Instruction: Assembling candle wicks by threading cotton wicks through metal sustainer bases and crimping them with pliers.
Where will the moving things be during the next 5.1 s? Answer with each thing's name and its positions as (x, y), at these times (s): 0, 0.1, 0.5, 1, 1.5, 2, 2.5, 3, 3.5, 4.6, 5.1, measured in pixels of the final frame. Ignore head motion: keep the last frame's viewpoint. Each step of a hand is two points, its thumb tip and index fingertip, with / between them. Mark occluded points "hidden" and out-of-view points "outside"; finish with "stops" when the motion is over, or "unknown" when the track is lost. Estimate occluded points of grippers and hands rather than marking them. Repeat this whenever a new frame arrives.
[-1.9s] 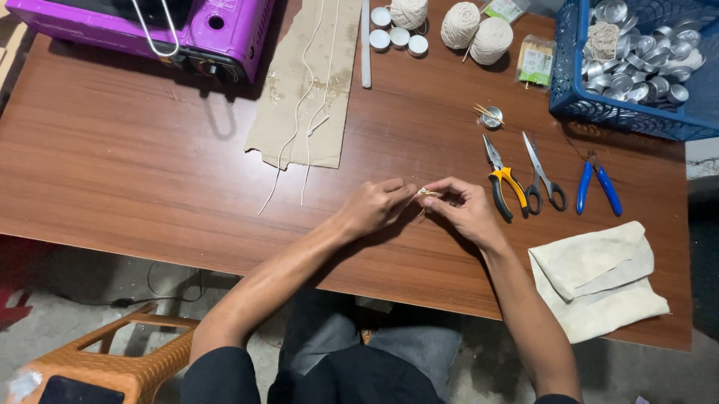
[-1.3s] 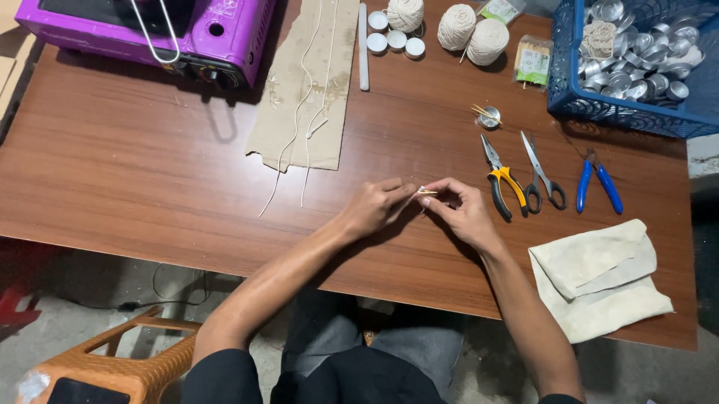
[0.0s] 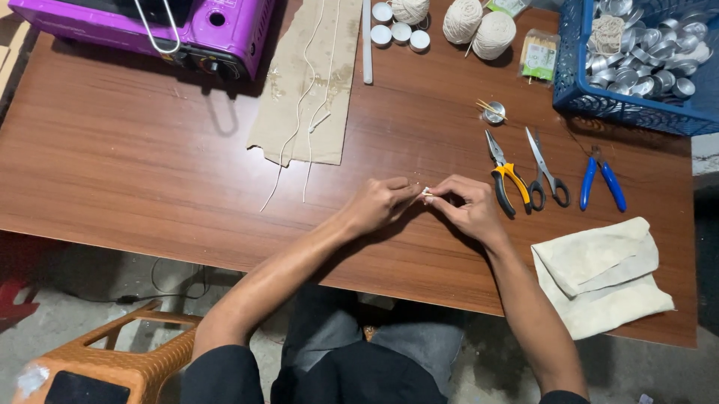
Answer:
left hand: (416, 196)/(424, 195) (415, 198)/(423, 195) (415, 195)/(421, 192) (414, 198)/(424, 192) (418, 189)/(427, 188) (421, 194)/(431, 194) (419, 208)/(428, 210) (419, 196)/(429, 193) (418, 200)/(427, 199) (419, 195)/(428, 194) (417, 194)/(427, 193)

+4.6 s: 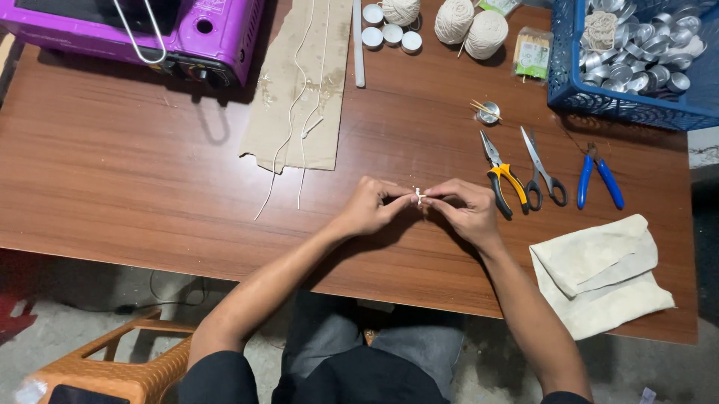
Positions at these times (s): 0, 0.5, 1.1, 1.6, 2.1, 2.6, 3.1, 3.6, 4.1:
toothpick pair with white wick: (419, 196) (419, 197) (418, 198) (414, 204) (415, 191) (412, 199) (408, 206) (411, 209) (411, 200)
left hand: (415, 198)/(424, 197) (414, 197)/(423, 196) (413, 203)/(423, 205) (406, 206)/(408, 213) (401, 196)/(413, 195) (401, 198)/(406, 204) (398, 204)/(402, 211) (401, 208)/(405, 214) (400, 200)/(408, 204)
right hand: (425, 199)/(425, 194) (426, 200)/(424, 192) (428, 201)/(422, 202) (430, 214)/(420, 212) (423, 198)/(426, 176) (419, 200)/(415, 195) (414, 217)/(414, 208) (417, 214)/(419, 211) (421, 207)/(417, 197)

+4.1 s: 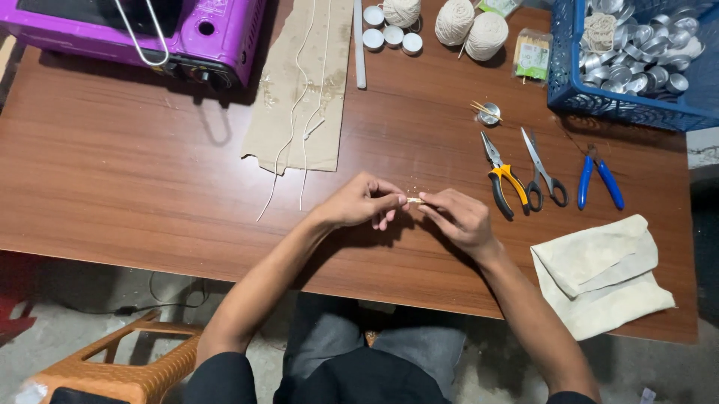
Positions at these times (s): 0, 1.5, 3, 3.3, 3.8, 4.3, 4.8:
toothpick pair with white wick: (413, 200) (422, 191) (412, 181) (413, 180) (413, 180) (415, 185) (414, 186)
blue-handled wire cutters: (594, 171) (594, 171) (590, 171) (614, 166) (463, 200) (443, 204) (442, 201)
left hand: (402, 200)/(410, 204) (409, 190)/(417, 191) (402, 181)/(406, 195) (401, 181)/(408, 192) (397, 182)/(406, 185) (398, 186)/(407, 190) (398, 187)/(407, 193)
right hand: (423, 207)/(419, 197) (426, 193)/(423, 183) (575, 180)/(592, 182) (612, 177)/(608, 183) (452, 205)/(477, 201) (437, 205)/(461, 203) (439, 205)/(461, 203)

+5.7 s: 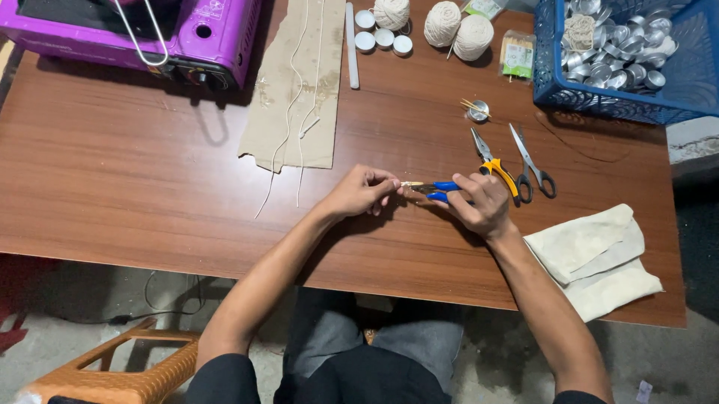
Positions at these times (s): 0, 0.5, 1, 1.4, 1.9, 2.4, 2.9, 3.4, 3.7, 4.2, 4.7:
toothpick pair with white wick: (410, 183) (410, 185) (409, 186) (408, 187) (407, 181) (404, 169) (391, 152) (399, 158) stops
blue-handled wire cutters: (437, 191) (436, 192) (435, 193) (434, 194) (441, 191) (459, 181) (529, 155) (547, 157) (547, 155) (543, 158) (551, 157)
left hand: (397, 184)/(405, 187) (396, 185)/(405, 188) (396, 186)/(404, 188) (395, 187)/(403, 189) (393, 183)/(401, 185) (391, 172)/(397, 175) (379, 157)/(387, 163) (386, 160)/(394, 171) stops
right hand: (436, 203)/(455, 196) (434, 200)/(454, 198) (432, 200)/(453, 199) (430, 200)/(454, 201) (435, 197)/(456, 198) (446, 185)/(468, 192) (515, 167)/(530, 173) (535, 159)/(543, 167) (535, 158)/(543, 160) (532, 160)/(541, 164) (541, 158)/(552, 164)

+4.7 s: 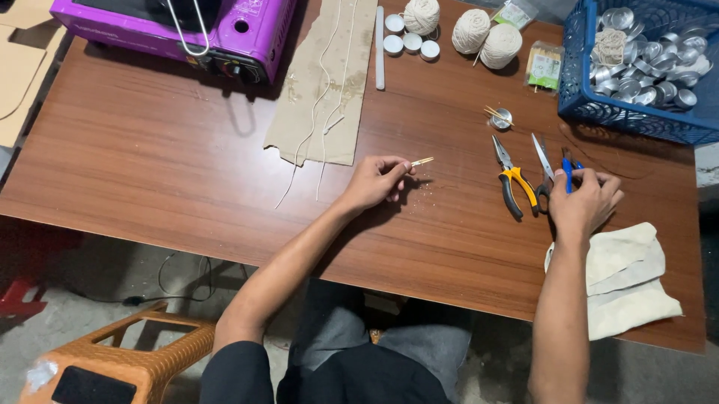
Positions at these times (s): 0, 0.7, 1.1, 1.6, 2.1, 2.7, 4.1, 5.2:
toothpick pair with white wick: (421, 162) (420, 161) (419, 160) (419, 160) (419, 160) (418, 159) (418, 161) (423, 183)
blue-handled wire cutters: (572, 171) (577, 165) (579, 167) stops
left hand: (408, 163)/(414, 175) (408, 162)/(415, 174) (407, 162)/(413, 169) (406, 163)/(413, 170) (406, 163)/(412, 169) (406, 163)/(411, 170) (405, 165)/(411, 172) (411, 181)/(417, 187)
right hand: (562, 171)/(572, 177) (574, 157)/(585, 155) (453, 196)/(456, 189) (469, 191)/(472, 189) (478, 184)/(472, 181) (590, 169)/(591, 159) (591, 162)/(596, 158) (426, 188)/(425, 180)

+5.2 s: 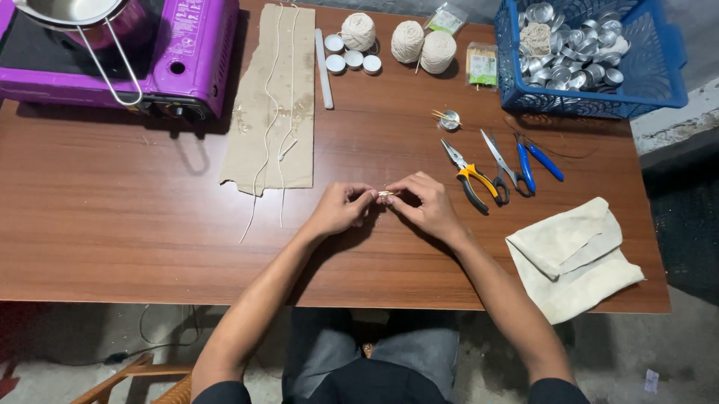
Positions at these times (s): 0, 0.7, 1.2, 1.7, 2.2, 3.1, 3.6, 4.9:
yellow and black needle-nose pliers: (467, 172) (467, 172) (467, 172) (467, 172) (467, 172) (467, 172) (467, 172) (421, 193)
left hand: (373, 193)/(381, 198) (374, 196)/(379, 206) (375, 196)/(382, 204) (376, 196)/(385, 200) (382, 204)/(389, 209) (381, 208)/(381, 211) (370, 189)/(367, 200) (372, 187)/(377, 197)
right hand: (387, 198)/(386, 190) (389, 203)/(387, 197) (387, 203)/(386, 192) (386, 204)/(384, 191) (394, 204)/(395, 199) (394, 208)/(393, 191) (450, 181)/(475, 182) (408, 210)/(419, 211)

